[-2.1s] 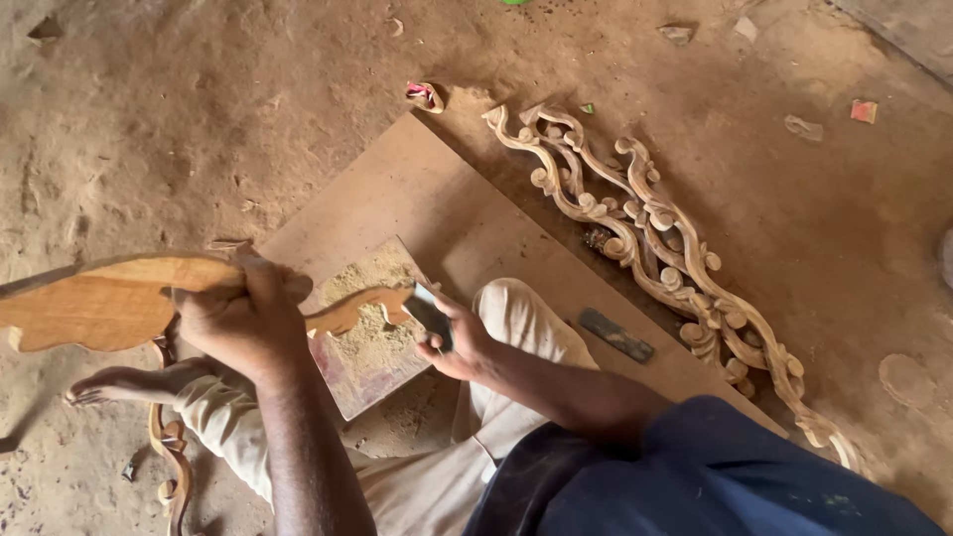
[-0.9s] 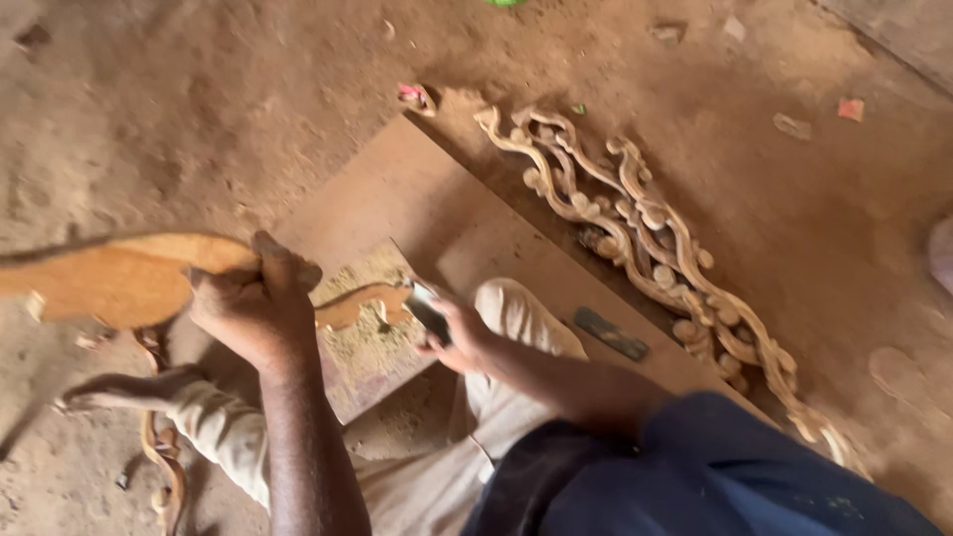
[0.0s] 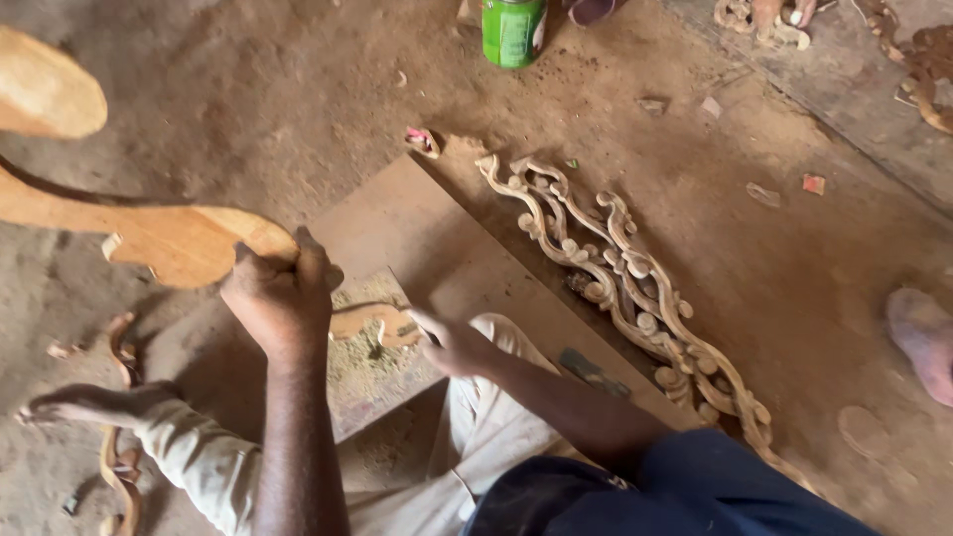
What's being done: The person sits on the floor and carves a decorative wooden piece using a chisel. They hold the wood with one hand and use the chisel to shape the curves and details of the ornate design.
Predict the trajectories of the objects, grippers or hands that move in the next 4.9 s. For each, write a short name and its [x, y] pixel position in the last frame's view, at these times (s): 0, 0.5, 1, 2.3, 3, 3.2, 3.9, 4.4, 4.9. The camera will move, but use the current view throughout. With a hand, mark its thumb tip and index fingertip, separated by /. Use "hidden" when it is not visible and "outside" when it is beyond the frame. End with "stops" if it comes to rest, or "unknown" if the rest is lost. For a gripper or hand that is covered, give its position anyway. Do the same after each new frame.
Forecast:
long flat carved wooden trim piece: [250, 241] [260, 226] [265, 197] [294, 179] [235, 278] [238, 280] [325, 374] [304, 357] [321, 338]
small gray sanding block: [417, 325] [407, 313] [416, 307] [420, 310] [380, 340] [382, 339] [508, 351] [447, 303] [417, 338]
left hand: [304, 225]/[312, 260] [313, 220]/[320, 246] [313, 208]/[321, 234] [344, 205]/[327, 232] [271, 243]/[285, 273] [276, 240]/[285, 269] [255, 272]/[261, 294] [338, 313]/[349, 320] [372, 297]/[377, 306]
right hand: [420, 336]/[405, 299] [421, 335]/[404, 300] [434, 326]/[412, 293] [417, 302]/[410, 309] [386, 352]/[369, 310] [383, 357]/[370, 312] [500, 359]/[495, 323] [452, 319]/[432, 277] [439, 337]/[404, 305]

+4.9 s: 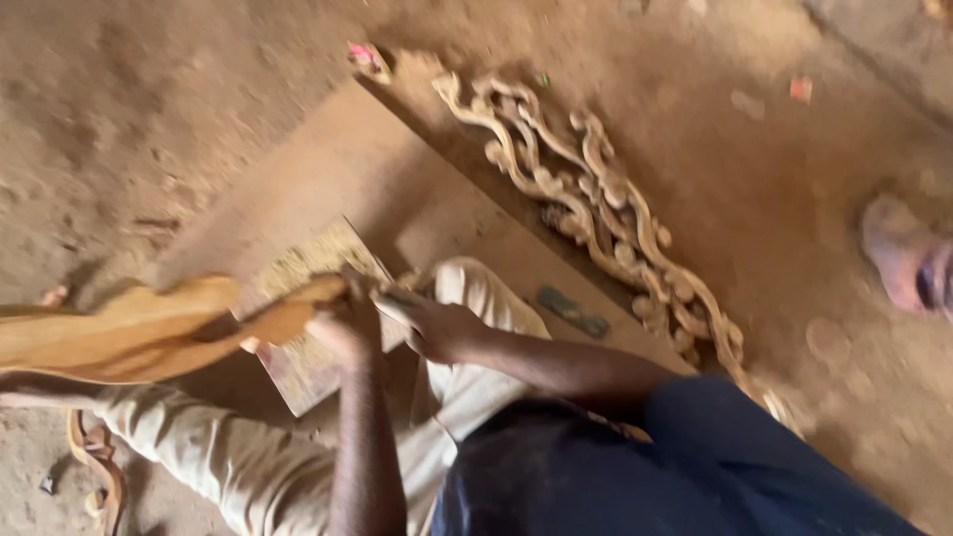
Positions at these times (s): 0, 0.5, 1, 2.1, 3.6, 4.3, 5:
long flat carved wooden trim piece: [290, 313] [298, 312] [297, 328] [304, 332] [312, 268] [325, 386] [318, 366]
small gray sanding block: [395, 307] [393, 311] [389, 323] [402, 307] [432, 270] [482, 327] [360, 306]
left hand: [343, 266]/[350, 276] [354, 278]/[351, 267] [356, 287]/[358, 278] [357, 285]/[359, 279] [386, 238]/[385, 234] [267, 406]/[265, 405] [336, 359]/[346, 352]
right hand: [418, 304]/[379, 273] [424, 333]/[387, 307] [403, 341]/[370, 305] [422, 309]/[395, 285] [433, 266]/[422, 266] [507, 330]/[472, 297] [365, 310]/[351, 293]

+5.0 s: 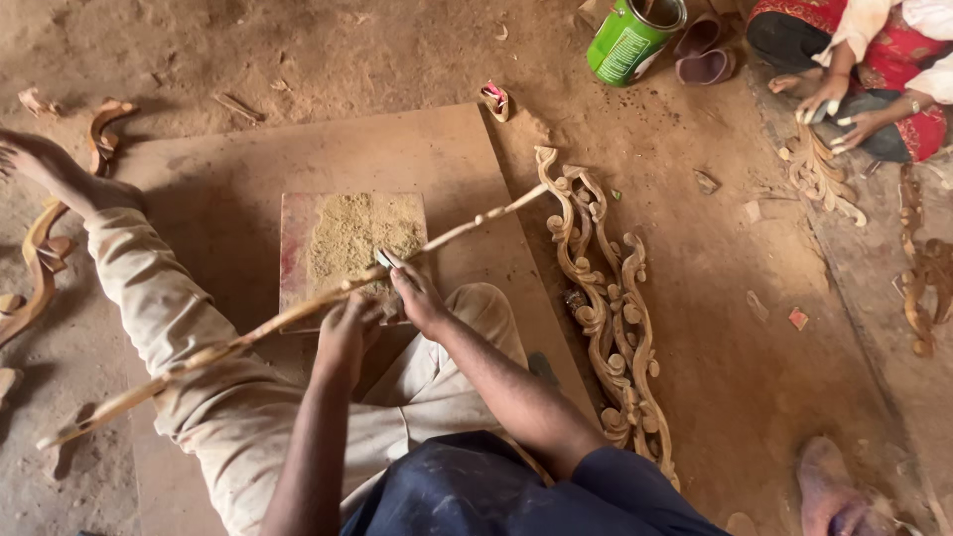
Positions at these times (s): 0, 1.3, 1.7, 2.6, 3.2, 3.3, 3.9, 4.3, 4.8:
long flat carved wooden trim piece: [335, 293] [330, 298] [326, 299] [322, 290] [323, 303] [324, 301] [323, 329] [327, 328] [323, 319]
small gray sanding block: [392, 265] [398, 261] [405, 275] [383, 250] [389, 262] [394, 263] [361, 250] [369, 251] [372, 242]
left hand: [356, 295]/[362, 296] [379, 281]/[369, 281] [371, 277]/[365, 279] [365, 281]/[353, 281] [375, 279]/[354, 264] [367, 291]/[336, 265] [361, 299]/[352, 292] [351, 290]/[354, 293] [352, 290]/[354, 291]
right hand: [396, 271]/[389, 251] [419, 259]/[392, 264] [420, 270]/[405, 268] [389, 282]/[378, 235] [396, 281]/[385, 234] [400, 285]/[391, 236] [392, 272]/[353, 249] [396, 271]/[358, 247] [398, 275]/[359, 241]

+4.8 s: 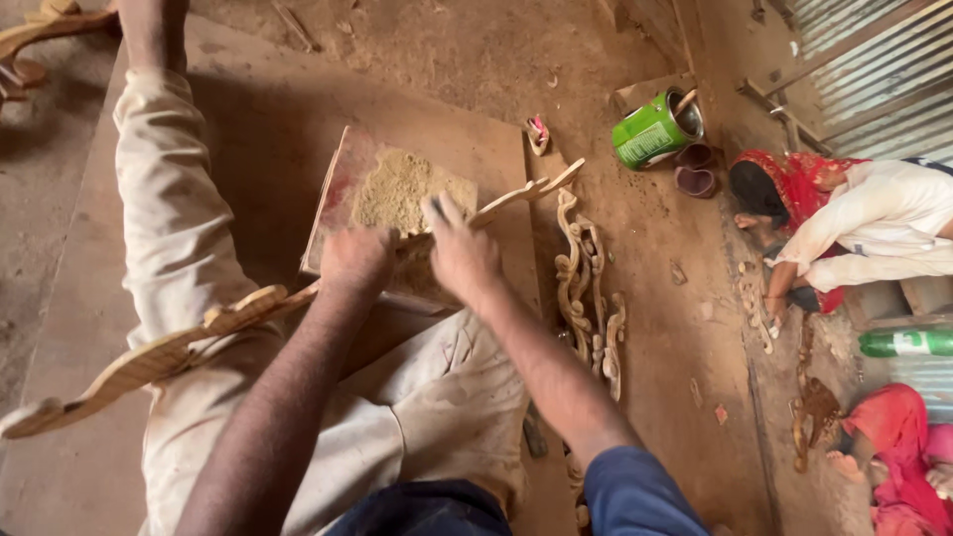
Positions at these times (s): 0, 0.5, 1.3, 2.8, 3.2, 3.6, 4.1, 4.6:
long flat carved wooden trim piece: [345, 271] [353, 273] [397, 263] [361, 278] [360, 283] [355, 286] [358, 286] [363, 287]
small gray sanding block: [436, 214] [452, 232] [444, 234] [458, 241] [438, 245] [459, 234] [434, 227] [434, 236]
right hand: [446, 255]/[425, 208] [451, 263]/[443, 212] [443, 255]/[445, 210] [460, 282]/[452, 232] [447, 281]/[420, 230] [476, 274]/[439, 246] [454, 254]/[418, 229] [445, 263]/[427, 215]

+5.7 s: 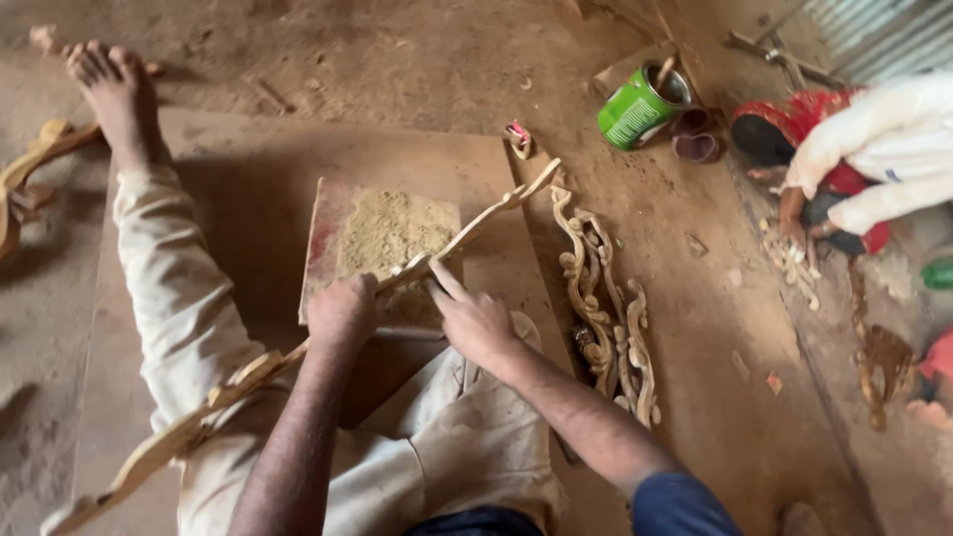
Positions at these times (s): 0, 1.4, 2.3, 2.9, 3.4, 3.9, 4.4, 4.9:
long flat carved wooden trim piece: [354, 305] [387, 298] [297, 37] [371, 266] [324, 326] [330, 318] [329, 326] [329, 335]
small gray sanding block: [433, 275] [448, 380] [461, 399] [534, 328] [423, 276] [428, 280] [400, 278] [415, 261]
left hand: [390, 294]/[373, 296] [381, 286]/[371, 278] outside/[335, 20] [326, 260]/[358, 255] [346, 336]/[355, 328] [372, 314]/[343, 287] [379, 309]/[363, 304] [381, 307]/[359, 308]
right hand: [462, 314]/[433, 274] [445, 406]/[451, 358] [463, 424]/[466, 381] [529, 355]/[550, 317] [422, 304]/[417, 255] [428, 308]/[422, 258] [430, 292]/[394, 260] [431, 296]/[394, 273]

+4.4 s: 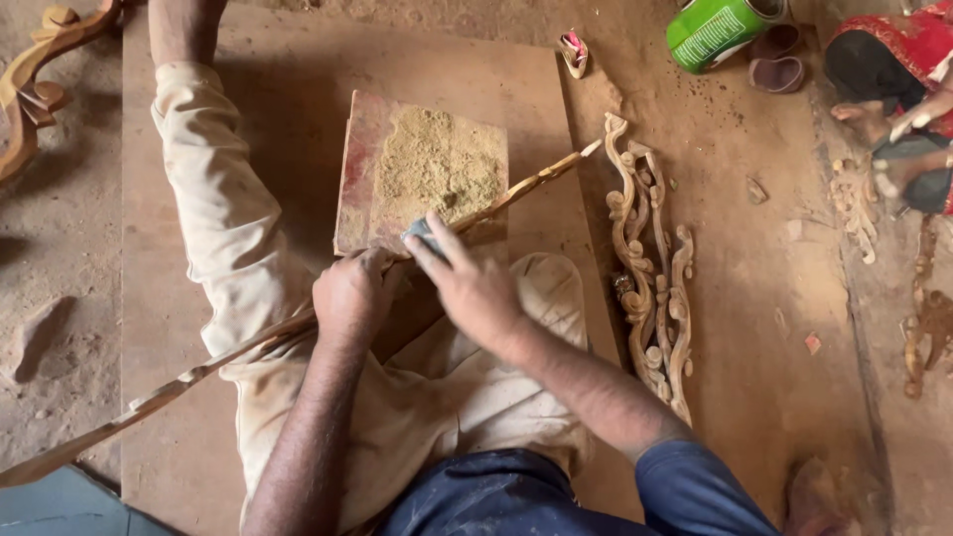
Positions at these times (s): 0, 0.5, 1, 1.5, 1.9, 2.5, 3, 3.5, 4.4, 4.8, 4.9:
long flat carved wooden trim piece: [350, 286] [351, 295] [352, 289] [373, 276] [386, 272] [381, 260] [381, 265] [381, 270] [410, 271] hidden hidden
small gray sanding block: [424, 238] [441, 215] [422, 247] [437, 243] [457, 234] [482, 205] [466, 214] [470, 221] [455, 237] hidden hidden
left hand: [402, 267]/[386, 261] [405, 266]/[382, 265] [401, 269]/[378, 267] [392, 271]/[379, 266] [385, 274]/[370, 267] [378, 277]/[365, 271] [380, 279]/[359, 275] [376, 282]/[352, 284] [398, 251]/[381, 243] unknown
right hand: [457, 253]/[418, 219] [459, 254]/[419, 229] [457, 275]/[422, 231] [449, 266]/[446, 219] [465, 253]/[464, 217] [468, 240]/[464, 202] [474, 244]/[471, 206] [467, 246]/[465, 210] [456, 276]/[458, 244] [435, 274]/[424, 244] [437, 272]/[426, 243]

